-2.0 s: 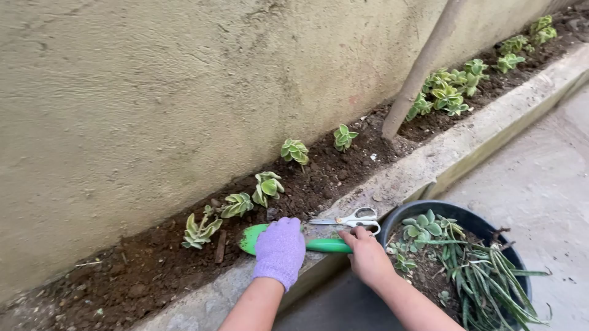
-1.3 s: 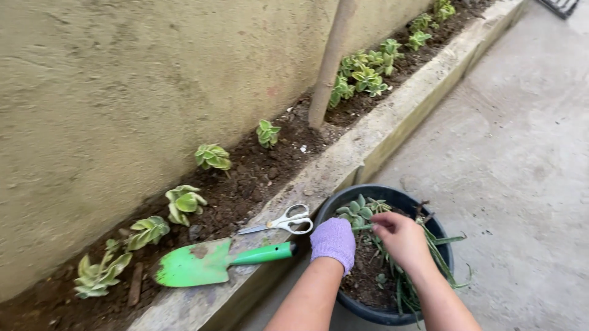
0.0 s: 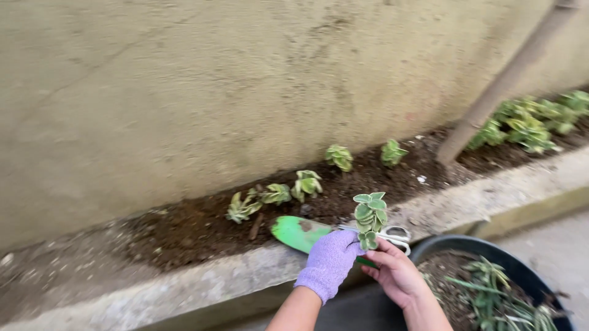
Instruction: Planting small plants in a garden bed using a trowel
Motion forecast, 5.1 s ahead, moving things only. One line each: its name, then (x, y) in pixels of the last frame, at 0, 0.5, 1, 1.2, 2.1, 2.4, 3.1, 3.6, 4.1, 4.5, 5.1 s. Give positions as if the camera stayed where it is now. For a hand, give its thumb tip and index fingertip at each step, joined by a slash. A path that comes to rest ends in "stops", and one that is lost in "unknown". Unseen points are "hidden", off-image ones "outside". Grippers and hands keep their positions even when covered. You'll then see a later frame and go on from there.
green garden trowel: (320, 239) (320, 239) (320, 239) (320, 239) (322, 243) (288, 246) (157, 232) (175, 244) (164, 232) (145, 228) (175, 226)
green white-edged plant cutting: (370, 217) (293, 215) (238, 229) (240, 229) (195, 211) (162, 209) (140, 202) (140, 201) (134, 201) (130, 196) (160, 198)
left hand: (363, 244)/(365, 243) (253, 242)/(259, 234) (224, 244)/(232, 227) (232, 243)/(236, 226) (198, 218)/(201, 205) (165, 215)/(167, 205) (139, 209)/(142, 201) (134, 207)/(143, 199) (128, 207)/(136, 199) (125, 202)/(133, 195) (154, 203)/(162, 196)
right hand: (367, 255)/(364, 238) (290, 244)/(293, 247) (261, 259)/(249, 260) (255, 259)/(249, 260) (339, 248)/(339, 248) (311, 258)/(307, 253) (170, 241)/(182, 236) (182, 260)/(191, 253) (172, 243)/(186, 234) (159, 226)/(168, 228) (189, 225)/(194, 227)

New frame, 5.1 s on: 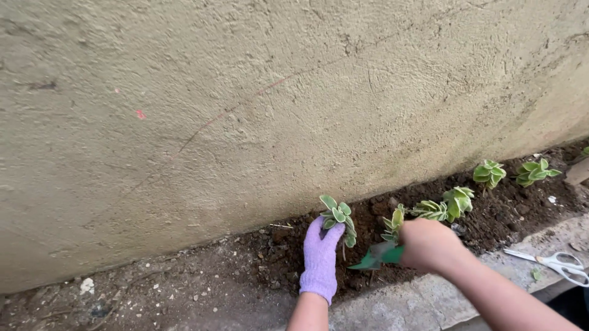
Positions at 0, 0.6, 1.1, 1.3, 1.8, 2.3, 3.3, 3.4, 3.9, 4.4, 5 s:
green garden trowel: (384, 255) (368, 256) (374, 237) (369, 243) (373, 242) (388, 231) (372, 263) (374, 261) (437, 246) (413, 224) (407, 227)
green white-edged plant cutting: (339, 216) (319, 216) (306, 211) (305, 210) (311, 213) (306, 211) (343, 231) (343, 233) (343, 237) (344, 247) (344, 245)
left hand: (342, 224)/(337, 212) (324, 224)/(318, 212) (311, 220)/(306, 211) (311, 220)/(306, 211) (318, 222)/(312, 212) (312, 221)/(306, 210) (346, 235)/(342, 223) (345, 238)/(342, 226) (344, 242)/(342, 232) (328, 247)/(339, 241) (328, 247)/(341, 240)
right hand: (412, 255)/(405, 256) (375, 261)/(396, 262) (414, 244)/(407, 239) (399, 229)/(392, 232) (386, 231)/(384, 226) (397, 221)/(392, 218) (365, 317)/(366, 319) (368, 318)/(368, 319) (451, 281)/(445, 275) (412, 249)/(408, 243) (415, 256)/(412, 250)

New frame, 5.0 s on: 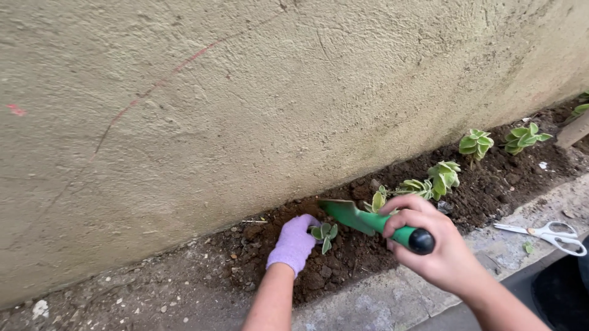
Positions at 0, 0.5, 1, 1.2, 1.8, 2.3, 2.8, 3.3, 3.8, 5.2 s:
green garden trowel: (366, 220) (304, 202) (361, 202) (360, 219) (353, 222) (366, 228) (362, 233) (390, 248) (404, 259) (407, 267)
green white-edged plant cutting: (324, 234) (326, 239) (321, 235) (315, 233) (313, 227) stops
round black pot with soil and cuttings: (566, 290) (566, 290) (566, 290) (566, 290) (566, 290) (566, 290) (566, 290) (566, 290) (566, 290) outside
left hand: (307, 238)/(321, 229) (314, 240)/(321, 230) (315, 240)/(318, 227) (301, 235)/(304, 212) (310, 278)/(278, 220) (321, 246)/(299, 218) (317, 244)/(297, 221) (317, 246)/(296, 225) (380, 222)/(371, 201) outside
right hand: (390, 245)/(386, 240) (346, 219)/(333, 219) (378, 206)/(378, 190) (370, 226)/(374, 213) (361, 236)/(367, 224) (378, 244)/(387, 235) (373, 248)/(380, 239) (405, 262)/(415, 254) (483, 263)/(489, 274) outside

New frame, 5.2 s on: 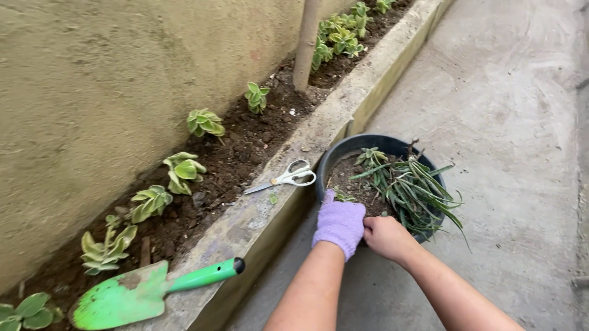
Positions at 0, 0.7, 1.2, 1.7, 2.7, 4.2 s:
round black pot with soil and cuttings: (381, 188) (345, 277) (314, 319) outside outside outside
left hand: (360, 211)/(359, 216) (330, 279)/(323, 281) (297, 318)/(293, 317) outside outside outside
right hand: (365, 231)/(366, 233) (349, 301)/(335, 301) (370, 223)/(360, 212) (330, 263)/(323, 252) (330, 255)/(333, 256) outside

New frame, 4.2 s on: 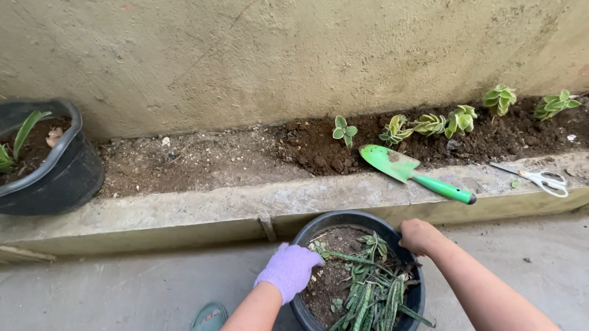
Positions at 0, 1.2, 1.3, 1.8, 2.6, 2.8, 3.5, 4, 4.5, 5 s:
small yellow-green plant cutting: (374, 245) (352, 219) (354, 216) (350, 189) (345, 188) (341, 197) (341, 188) (349, 172) (349, 165) (339, 150)
round black pot with soil and cuttings: (357, 276) (354, 247) stops
left hand: (302, 265)/(322, 266) (334, 224)/(335, 216) (350, 220)/(345, 203) (357, 189)/(357, 178) (353, 188)/(329, 174) (348, 196)/(322, 179) (344, 190)/(328, 169) (339, 150)/(331, 149) (336, 150)/(337, 148) (331, 137)/(328, 136)
right hand: (405, 243)/(408, 248) (364, 224)/(363, 219) (364, 217)/(362, 212) (361, 197)/(363, 188) (347, 205)/(351, 201) (346, 216)/(347, 211) (340, 211)/(341, 212) (350, 187)/(351, 186) (348, 179)/(350, 176) (441, 196)/(440, 189)

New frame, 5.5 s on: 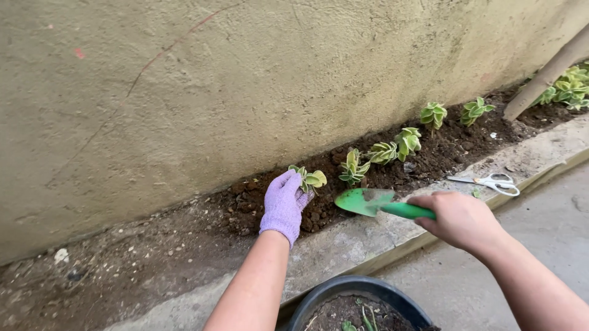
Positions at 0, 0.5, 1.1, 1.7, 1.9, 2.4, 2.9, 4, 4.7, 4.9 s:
green garden trowel: (382, 205) (352, 205) (275, 230) (272, 239) (273, 229) (259, 227) (275, 232) (296, 226) (281, 193) (266, 198)
small yellow-green plant cutting: (309, 179) (283, 172) (242, 188) (225, 203) (225, 200) (236, 208) (234, 205) (259, 208) (260, 215) (261, 216)
left hand: (299, 175)/(296, 170) (268, 169)/(266, 164) (230, 182)/(224, 180) (210, 198)/(205, 196) (209, 196)/(205, 193) (222, 202)/(216, 200) (221, 201)/(216, 200) (250, 207)/(247, 200) (255, 213)/(251, 204) (257, 214)/(252, 206)
right hand: (416, 221)/(411, 203) (371, 223)/(370, 211) (306, 234)/(306, 222) (292, 255)/(291, 240) (312, 225)/(315, 217) (278, 228)/(276, 219) (300, 248)/(297, 232) (337, 239)/(325, 224) (325, 204)/(312, 197) (304, 200)/(291, 197)

